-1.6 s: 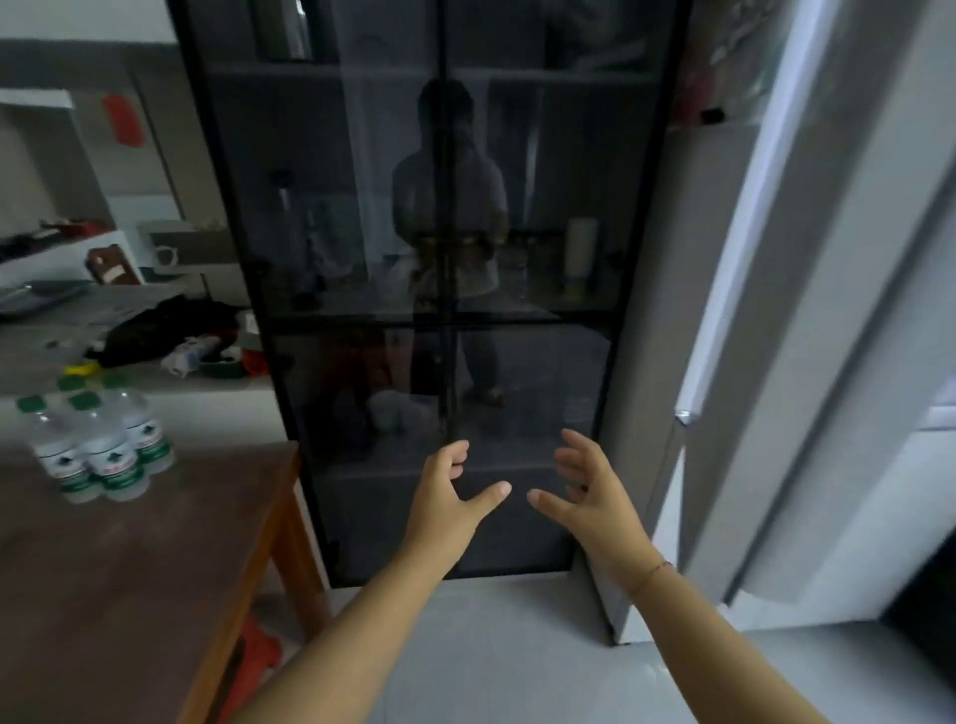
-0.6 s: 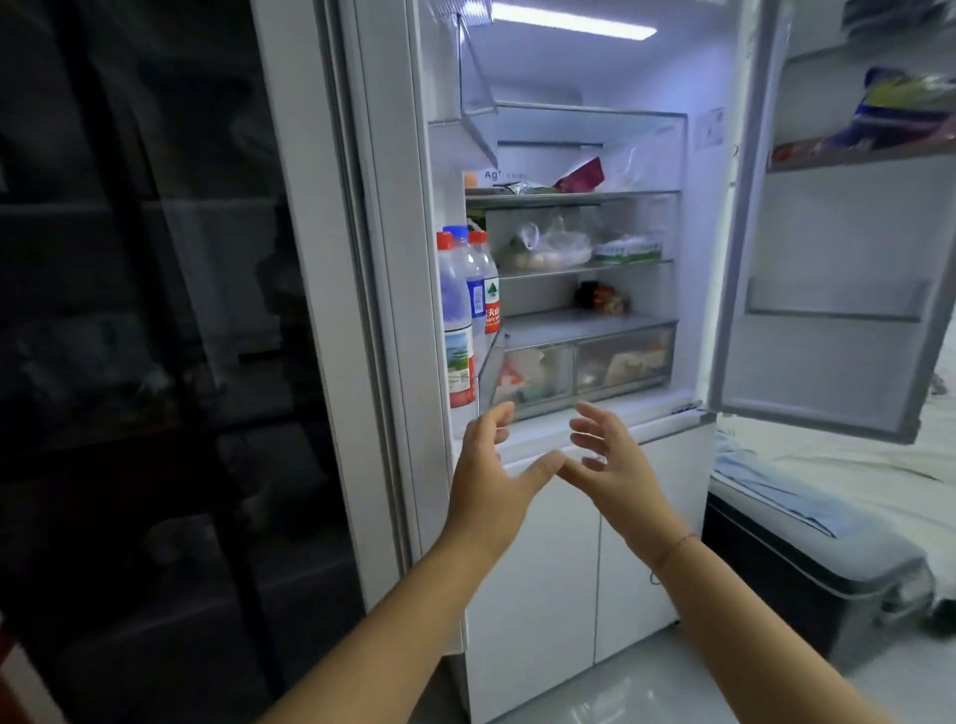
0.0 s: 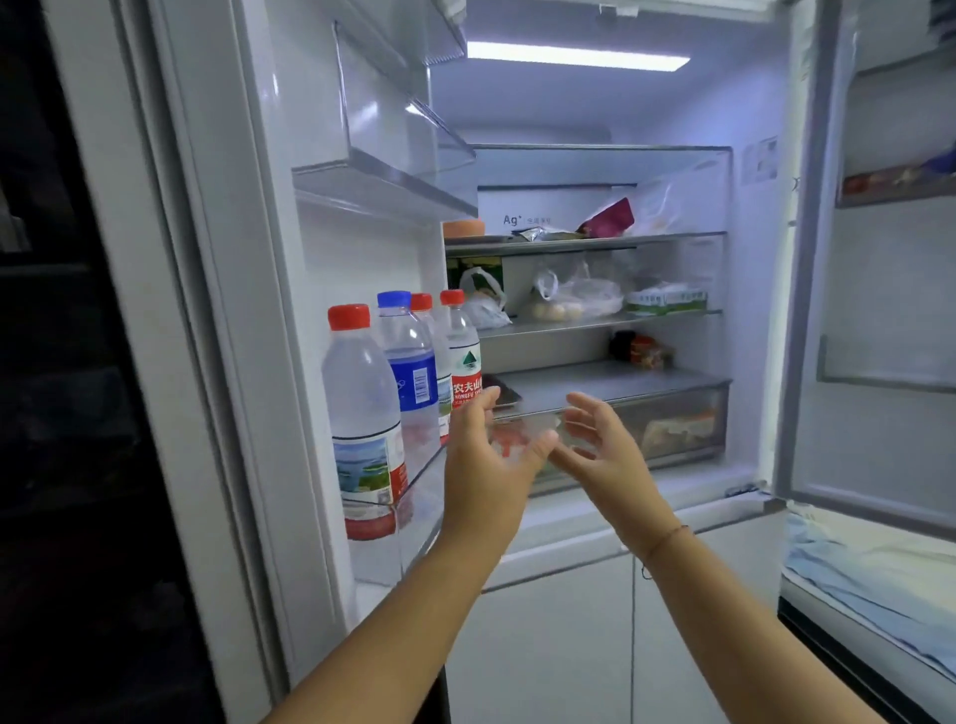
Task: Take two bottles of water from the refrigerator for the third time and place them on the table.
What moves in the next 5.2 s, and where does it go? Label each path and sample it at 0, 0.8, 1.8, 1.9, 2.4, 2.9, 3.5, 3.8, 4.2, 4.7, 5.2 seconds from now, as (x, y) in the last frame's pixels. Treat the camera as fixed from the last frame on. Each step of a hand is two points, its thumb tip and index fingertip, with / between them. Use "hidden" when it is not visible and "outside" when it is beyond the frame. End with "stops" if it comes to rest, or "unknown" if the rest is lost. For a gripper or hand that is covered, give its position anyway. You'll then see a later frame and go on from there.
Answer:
red-capped water bottle: (433, 370) (433, 370) (439, 369) (449, 365) (498, 307) (524, 393) outside hidden hidden outside outside
red-capped water bottle: (462, 366) (462, 366) (468, 358) (472, 354) (518, 294) (549, 371) (433, 706) outside outside outside outside
left hand: (551, 429)/(500, 381) (510, 374)/(446, 345) (460, 357)/(413, 347) (472, 357)/(425, 342) (518, 301)/(470, 273) (544, 373)/(499, 355) outside unknown
right hand: (538, 438)/(562, 391) (497, 385)/(501, 347) (467, 372)/(463, 346) (471, 367)/(463, 340) (521, 307)/(509, 273) (557, 386)/(534, 337) outside/(389, 620) outside outside outside outside

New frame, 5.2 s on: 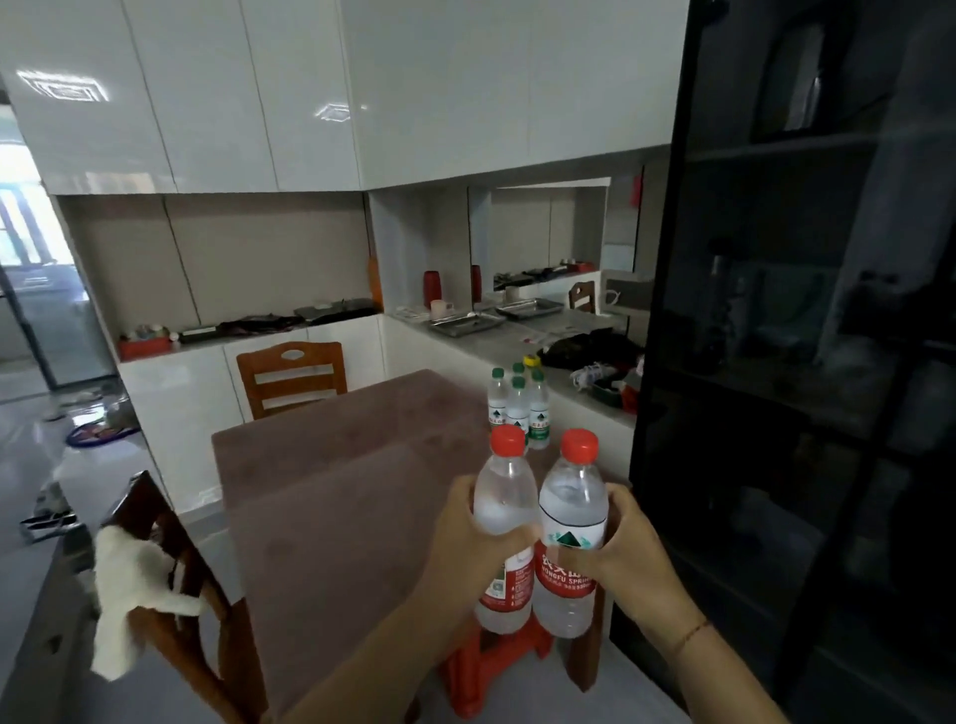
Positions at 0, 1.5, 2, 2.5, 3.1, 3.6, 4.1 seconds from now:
red-capped water bottle: (505, 528) (535, 421) (539, 420) (540, 419) (539, 428) stops
red-capped water bottle: (571, 533) (565, 417) stops
left hand: (537, 534)/(503, 492) (547, 418)/(531, 398) (553, 417)/(534, 396) (551, 419)/(535, 395) (551, 429)/(527, 414) (572, 428)/(560, 416) (603, 489)/(594, 456)
right hand: (543, 556)/(576, 496) (554, 415)/(563, 395) (551, 419)/(559, 400) (554, 418)/(558, 401) (562, 418)/(573, 403) (585, 414)/(606, 392) (618, 479)/(664, 454)

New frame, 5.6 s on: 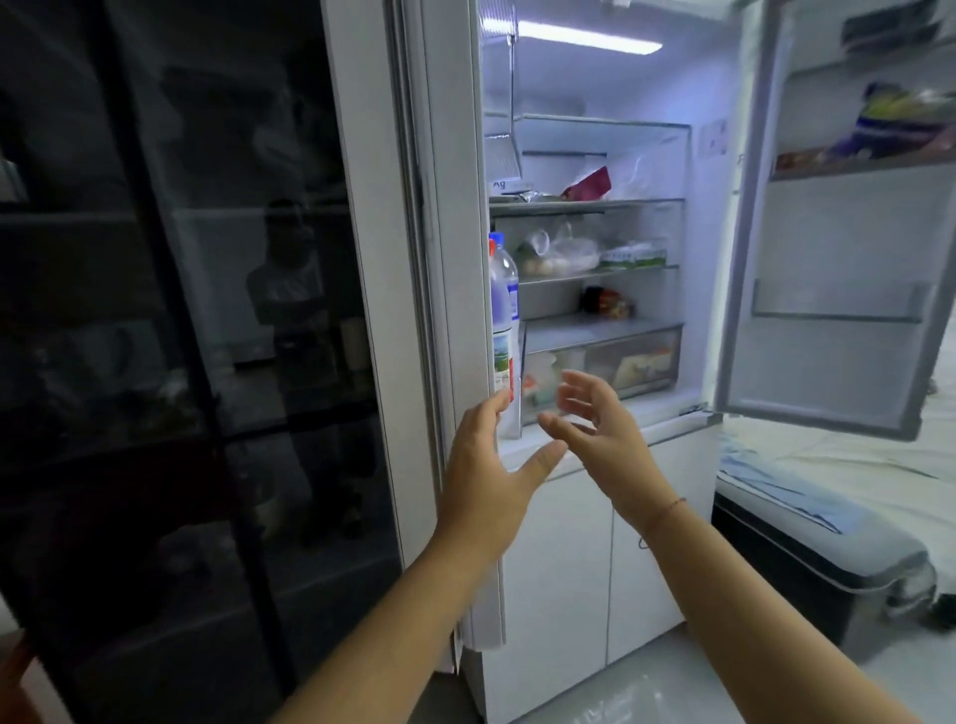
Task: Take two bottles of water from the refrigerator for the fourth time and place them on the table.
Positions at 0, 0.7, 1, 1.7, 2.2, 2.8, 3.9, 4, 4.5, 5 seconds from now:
red-capped water bottle: (500, 331) (500, 331) (500, 331) (485, 311) (485, 321) (551, 243) outside outside outside outside
blue-capped water bottle: (509, 303) (509, 303) (509, 303) (498, 306) (499, 306) (554, 237) (238, 665) (187, 681) outside outside
left hand: (561, 440)/(513, 383) (593, 345)/(530, 299) (574, 337)/(516, 298) (527, 314)/(467, 289) (516, 314)/(465, 293) (582, 250)/(539, 210) outside outside outside outside
right hand: (536, 416)/(554, 373) (525, 323)/(526, 294) (514, 323)/(510, 290) (501, 316)/(489, 295) (500, 315)/(484, 290) (559, 247)/(542, 213) outside/(183, 596) outside/(142, 612) outside outside

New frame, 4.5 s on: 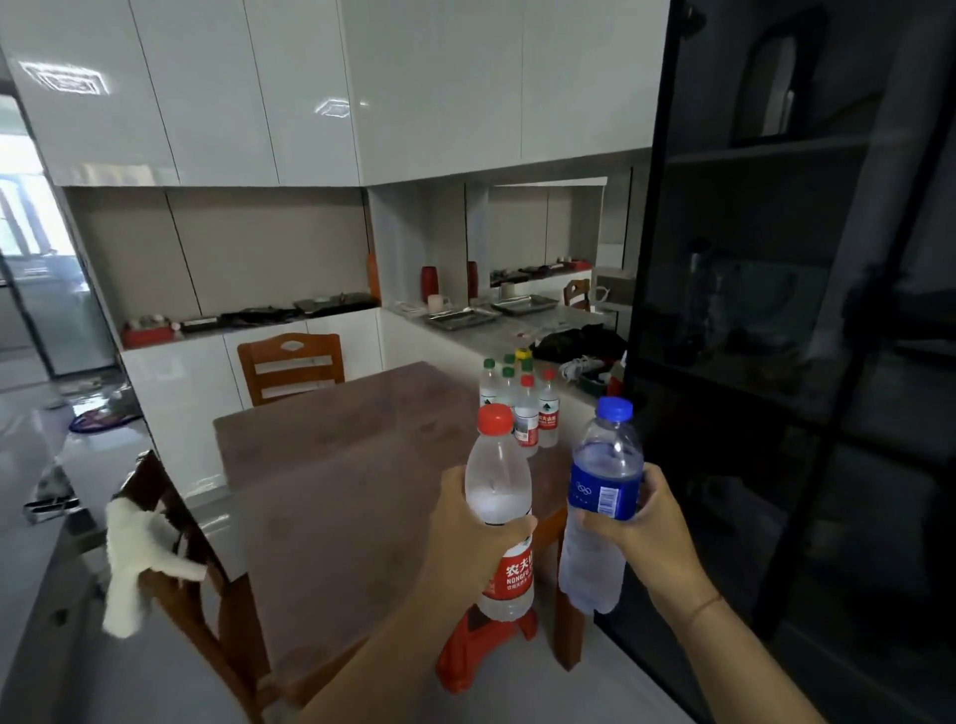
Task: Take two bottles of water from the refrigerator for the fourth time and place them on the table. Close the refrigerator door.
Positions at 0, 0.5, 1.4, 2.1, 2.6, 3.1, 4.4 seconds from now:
red-capped water bottle: (500, 512) (505, 447) (545, 425) (548, 425) (546, 425) (546, 425) hidden
blue-capped water bottle: (602, 505) (574, 443) (575, 412) (570, 415) (569, 416) (569, 416) hidden
left hand: (536, 516)/(488, 471) (526, 447)/(498, 424) (555, 425)/(548, 412) (563, 421)/(540, 407) (563, 429)/(538, 419) (593, 444)/(578, 433) outside
right hand: (571, 508)/(610, 461) (553, 447)/(578, 418) (565, 416)/(576, 398) (561, 421)/(566, 402) (568, 421)/(585, 401) (605, 429)/(641, 413) outside

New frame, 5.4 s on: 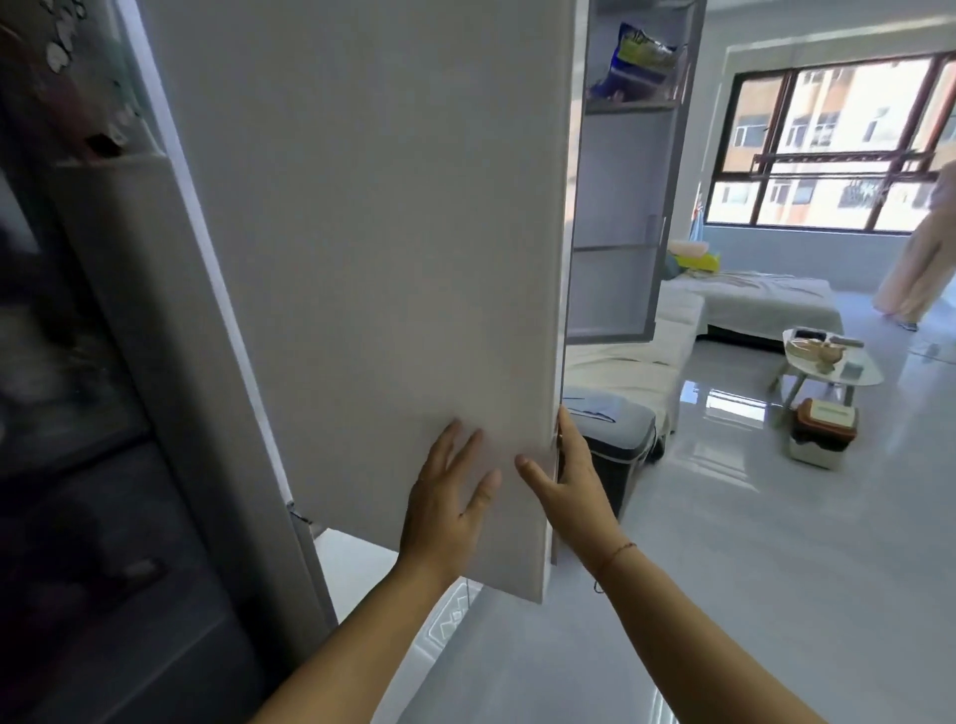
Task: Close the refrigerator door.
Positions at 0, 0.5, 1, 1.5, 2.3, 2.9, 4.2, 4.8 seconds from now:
white left refrigerator door: (388, 239) (423, 216) (381, 207) (346, 216) (325, 224) (348, 230) (347, 201) (347, 201)
white right refrigerator door: (624, 172) (624, 172) (624, 172) (624, 172) (624, 172) (624, 172) (624, 172) (684, 174)
left hand: (493, 471)/(481, 421) (492, 378)/(461, 350) (465, 347)/(441, 316) (420, 371)/(409, 310) (398, 362)/(396, 305) (436, 357)/(419, 303) (651, 235)/(634, 218) (639, 239)/(612, 223)
right hand: (512, 454)/(552, 398) (521, 361)/(531, 334) (494, 318)/(492, 318) (449, 309)/(450, 304) (429, 306)/(431, 301) (449, 305)/(458, 288) (657, 253)/(669, 247) (660, 261)/(666, 268)

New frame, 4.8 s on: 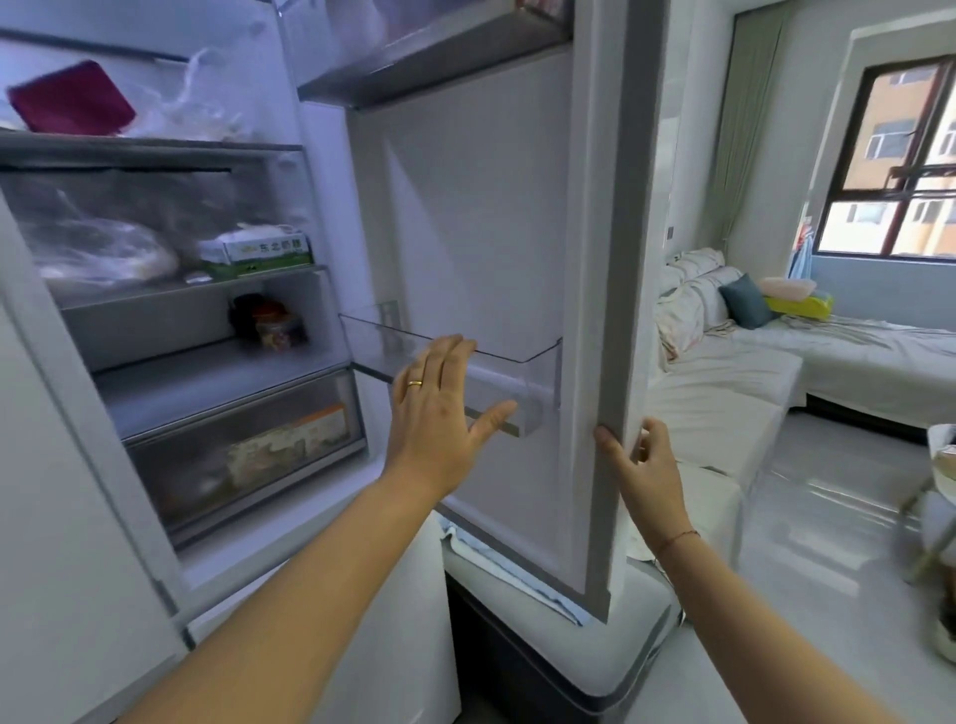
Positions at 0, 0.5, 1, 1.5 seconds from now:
white right refrigerator door: (508, 269) (435, 291) (308, 282) (307, 283)
left hand: (512, 395)/(470, 340) (346, 480)/(305, 365) (140, 451)/(59, 353) (77, 432)/(2, 329)
right hand: (595, 428)/(618, 438) (367, 555)/(428, 491) (146, 537)/(226, 435) (138, 494)/(201, 411)

